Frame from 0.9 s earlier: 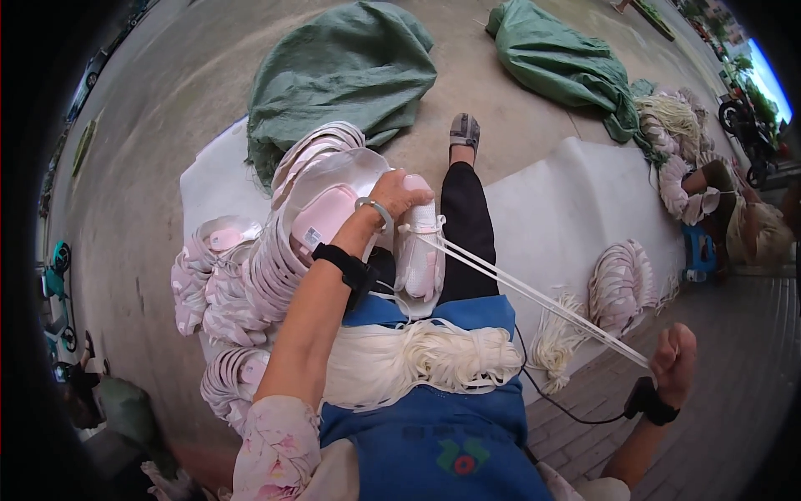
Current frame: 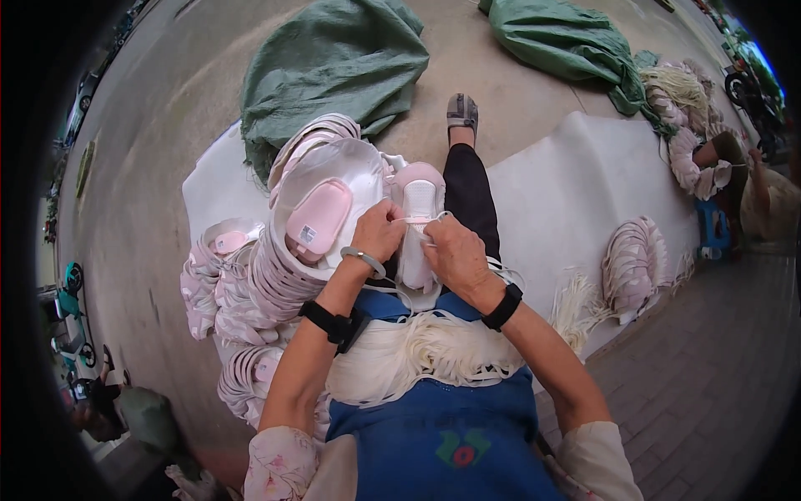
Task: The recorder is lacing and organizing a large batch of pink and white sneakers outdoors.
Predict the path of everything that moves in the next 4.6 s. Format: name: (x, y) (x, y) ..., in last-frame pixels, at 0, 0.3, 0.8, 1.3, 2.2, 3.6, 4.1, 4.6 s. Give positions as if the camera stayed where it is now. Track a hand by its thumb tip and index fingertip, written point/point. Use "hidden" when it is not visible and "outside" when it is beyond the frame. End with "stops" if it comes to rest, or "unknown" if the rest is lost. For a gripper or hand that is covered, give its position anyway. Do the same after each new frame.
white shoelace: (421, 220) (425, 221) (429, 223) (432, 222) (425, 221) (436, 224) (419, 285) (423, 261)
left hand: (400, 222)/(397, 225) (403, 228)/(403, 224) (407, 229)/(406, 226) (404, 218)/(401, 218) (401, 217)/(402, 215) (426, 193)/(403, 188) (429, 197)/(403, 193) (415, 262)/(393, 283)
right hand: (425, 249)/(431, 235) (412, 267)/(421, 267) (411, 269)/(423, 275) (409, 268)/(420, 273) (410, 266)/(419, 272) (437, 248)/(449, 258) (420, 368)/(429, 364) (447, 270)/(450, 269)

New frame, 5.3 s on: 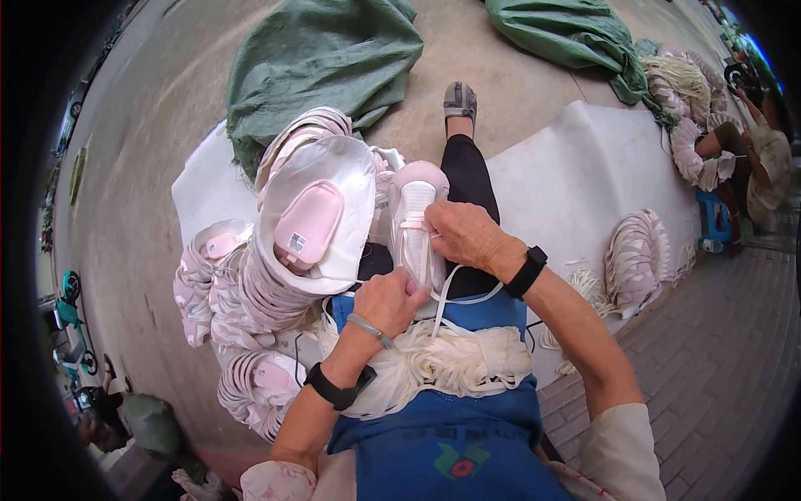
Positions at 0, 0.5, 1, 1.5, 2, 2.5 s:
white shoelace: (423, 257) (422, 260) (424, 252) (415, 267) (410, 264) (429, 297)
left hand: (424, 290)/(405, 294) (419, 285)/(404, 291) (425, 283)/(406, 293) (399, 300)/(391, 308) (408, 286)/(402, 284) (421, 268)/(419, 289)
right hand: (437, 235)/(436, 223) (439, 231)/(439, 223) (442, 219)/(443, 209) (434, 264)/(445, 246) (437, 245)/(450, 236) (442, 331)/(455, 322)

